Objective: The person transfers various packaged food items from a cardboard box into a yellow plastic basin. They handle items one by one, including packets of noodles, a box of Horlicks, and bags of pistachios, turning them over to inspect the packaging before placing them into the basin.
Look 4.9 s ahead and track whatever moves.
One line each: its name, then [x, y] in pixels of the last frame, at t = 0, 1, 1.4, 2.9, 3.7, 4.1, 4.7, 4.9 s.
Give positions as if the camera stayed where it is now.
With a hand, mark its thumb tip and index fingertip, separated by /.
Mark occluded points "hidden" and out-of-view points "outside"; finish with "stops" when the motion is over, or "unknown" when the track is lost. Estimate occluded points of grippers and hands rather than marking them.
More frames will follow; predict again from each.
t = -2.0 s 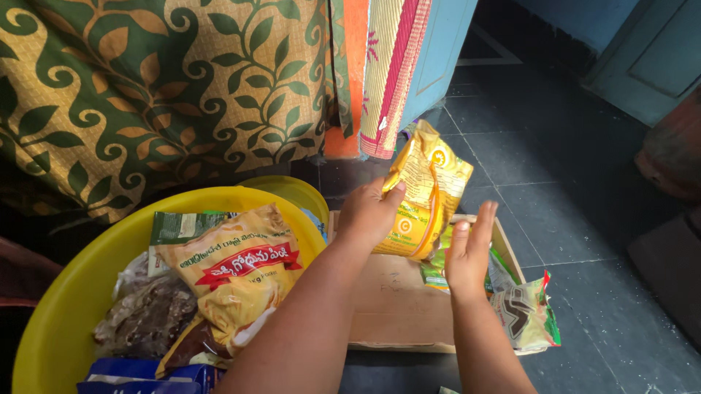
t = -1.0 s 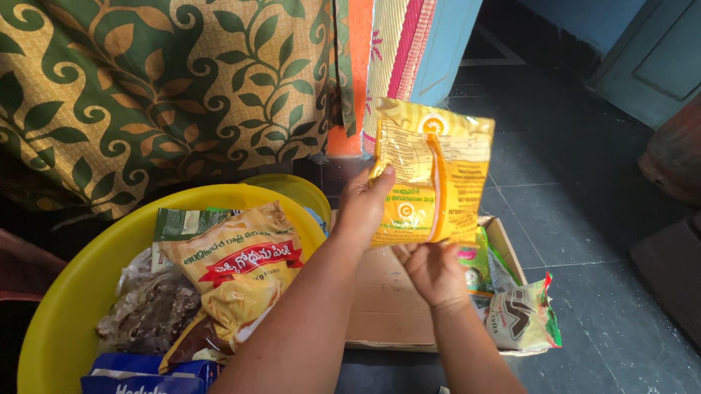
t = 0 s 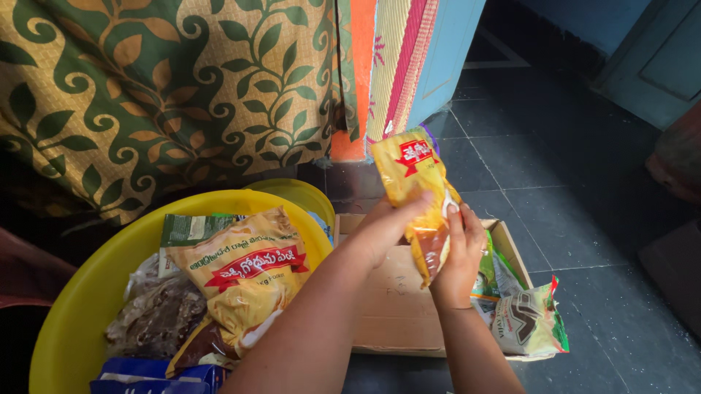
yellow wheat flour packet: [422, 202] [434, 197] [420, 171] [174, 232] [166, 280] [159, 290] [130, 319] [134, 319]
left hand: [427, 194]/[432, 188] [393, 177]/[413, 176] [390, 167]/[394, 149] [96, 220]/[137, 220] [98, 237]/[92, 234] [93, 237]/[72, 226] [197, 246]/[187, 223] [197, 246]/[191, 230]
right hand: [432, 234]/[455, 206] [511, 226]/[467, 205] [493, 217]/[470, 193] [263, 210]/[249, 219] [251, 227]/[246, 223] [265, 199]/[255, 189] [263, 203]/[257, 206] [259, 204]/[256, 206]

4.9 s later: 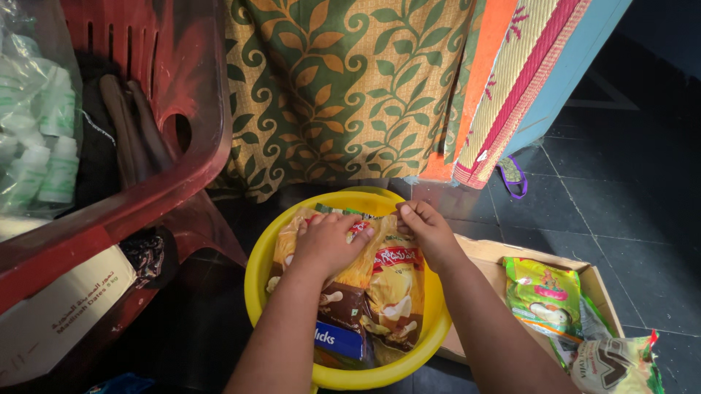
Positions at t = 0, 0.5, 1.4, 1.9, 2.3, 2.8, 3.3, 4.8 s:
left hand: [371, 230]/[357, 218] [376, 239]/[358, 219] [360, 225]/[327, 212] [362, 230]/[332, 215] [427, 200]/[413, 205] [446, 219]/[426, 189] [452, 224]/[441, 190] [450, 224]/[452, 191]
right hand: [406, 209]/[398, 210] [382, 234]/[380, 229] [377, 243]/[378, 233] [381, 231]/[382, 223] [410, 208]/[403, 205] [417, 213]/[430, 190] [442, 216]/[427, 192] [426, 211]/[437, 189]

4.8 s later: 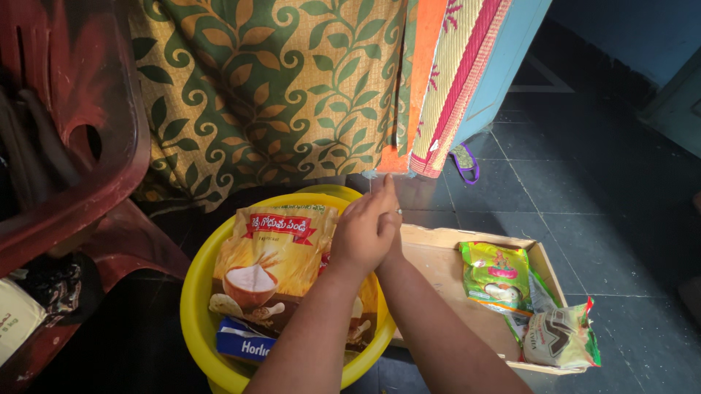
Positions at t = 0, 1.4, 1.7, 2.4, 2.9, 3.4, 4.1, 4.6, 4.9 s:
green and yellow food packet: [496, 276] [496, 276] [496, 276] [496, 276] [496, 276] [503, 272] [487, 266] [479, 251] [479, 251]
left hand: [388, 216]/[388, 182] [400, 216]/[397, 208] [411, 228]/[403, 218] [425, 258]/[424, 232] [432, 263]/[429, 238] [436, 266]/[435, 242] [435, 264]/[434, 242] [434, 261]/[430, 238] [433, 259]/[429, 237]
right hand: [370, 204]/[380, 180] [371, 207]/[379, 189] [425, 240]/[435, 229] [472, 316]/[492, 305] [486, 286]/[482, 291] [493, 286]/[488, 294] [449, 290]/[450, 293] [426, 272]/[428, 275] [455, 279]/[477, 258]

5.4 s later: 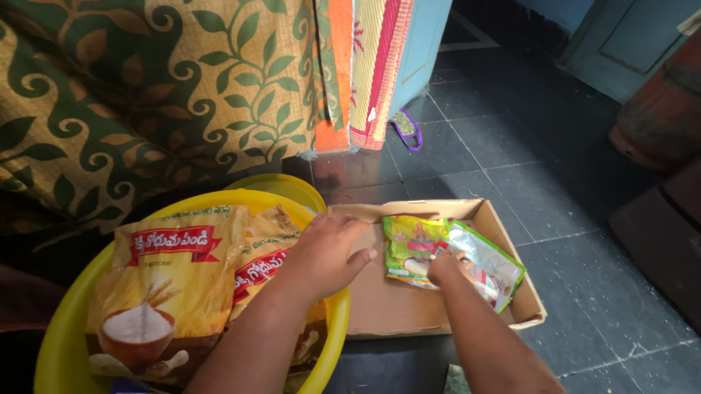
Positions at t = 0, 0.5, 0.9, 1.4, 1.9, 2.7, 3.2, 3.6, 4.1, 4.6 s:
white Vijay Foods packet: [473, 274] [456, 245] [395, 224] [378, 234] [366, 237] [373, 227] [357, 229] [363, 226] [371, 227] [378, 243]
left hand: [372, 252]/[365, 225] [370, 249]/[365, 223] [364, 238]/[348, 192] [361, 218]/[356, 216] [343, 207]/[360, 206] [369, 222]/[367, 196] [353, 209]/[357, 198] [349, 205]/[356, 192] [350, 206]/[362, 195] [365, 217]/[370, 207]
right hand: [437, 270]/[452, 250] [465, 226]/[457, 220] [426, 205]/[422, 195] [411, 192]/[410, 186] [411, 208]/[419, 184] [412, 208]/[406, 206] [383, 222]/[404, 176] [396, 213]/[402, 192] [419, 202]/[403, 207] [397, 208]/[404, 203]

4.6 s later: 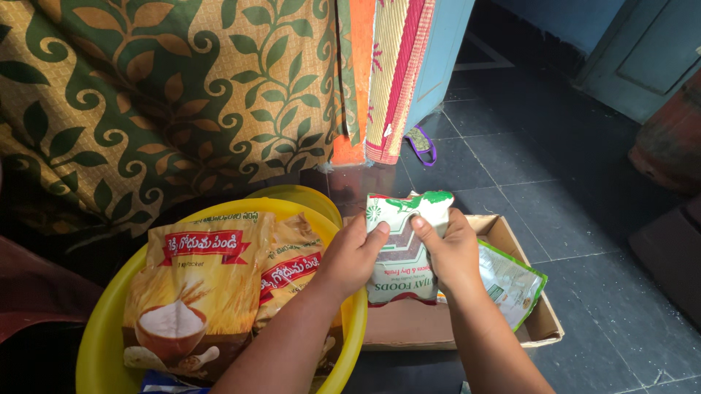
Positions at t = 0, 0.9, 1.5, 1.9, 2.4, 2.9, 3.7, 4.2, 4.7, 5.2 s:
white Vijay Foods packet: [404, 247] [400, 240] [402, 219] [411, 206] [403, 200] [379, 190] [374, 209] [360, 196] [372, 201] [369, 208]
left hand: [387, 224]/[391, 215] [374, 216]/[385, 211] [398, 237]/[380, 200] [402, 243]/[394, 219] [393, 234]/[386, 221] [378, 220]/[373, 203] [375, 219]/[368, 186] [325, 191]/[338, 181] [339, 195]/[353, 186] [334, 197]/[347, 188]
right hand: [416, 218]/[422, 213] [451, 209]/[427, 211] [441, 215]/[421, 215] [442, 209]/[453, 196] [450, 208]/[486, 174] [445, 219]/[447, 202] [387, 255]/[385, 222] [432, 215]/[449, 179] [435, 213]/[472, 169] [436, 210]/[464, 173]

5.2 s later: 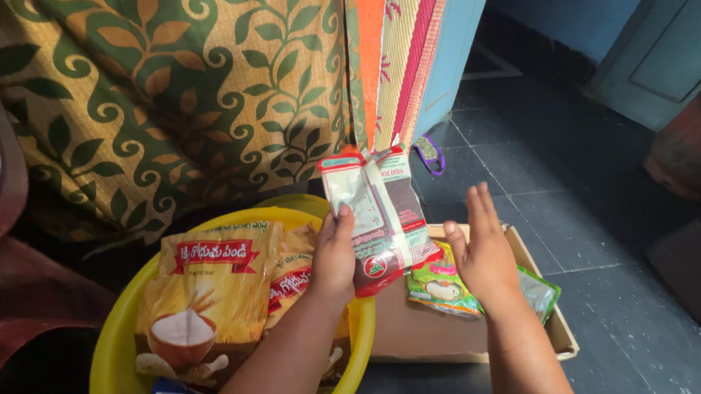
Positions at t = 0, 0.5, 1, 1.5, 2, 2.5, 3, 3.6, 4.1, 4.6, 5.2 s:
white Vijay Foods packet: [379, 219] [382, 228] [399, 235] [410, 243] [410, 239] [436, 195] [361, 210] [377, 231] [361, 216] [348, 211] [326, 206]
left hand: [345, 208]/[358, 199] [358, 213]/[372, 207] [376, 222]/[391, 213] [395, 235]/[403, 218] [386, 225]/[398, 215] [390, 227]/[359, 196] [359, 216]/[376, 202] [364, 220]/[386, 207] [335, 210]/[365, 191] [332, 210]/[353, 190] [315, 207]/[332, 186]
right hand: [445, 222]/[473, 186] [415, 242]/[420, 201] [384, 256]/[397, 205] [385, 272]/[393, 213] [449, 224]/[446, 210] [439, 231]/[448, 213] [379, 286]/[383, 234] [413, 244]/[424, 200] [414, 251]/[396, 234] [457, 240]/[484, 198] [407, 278]/[394, 236]

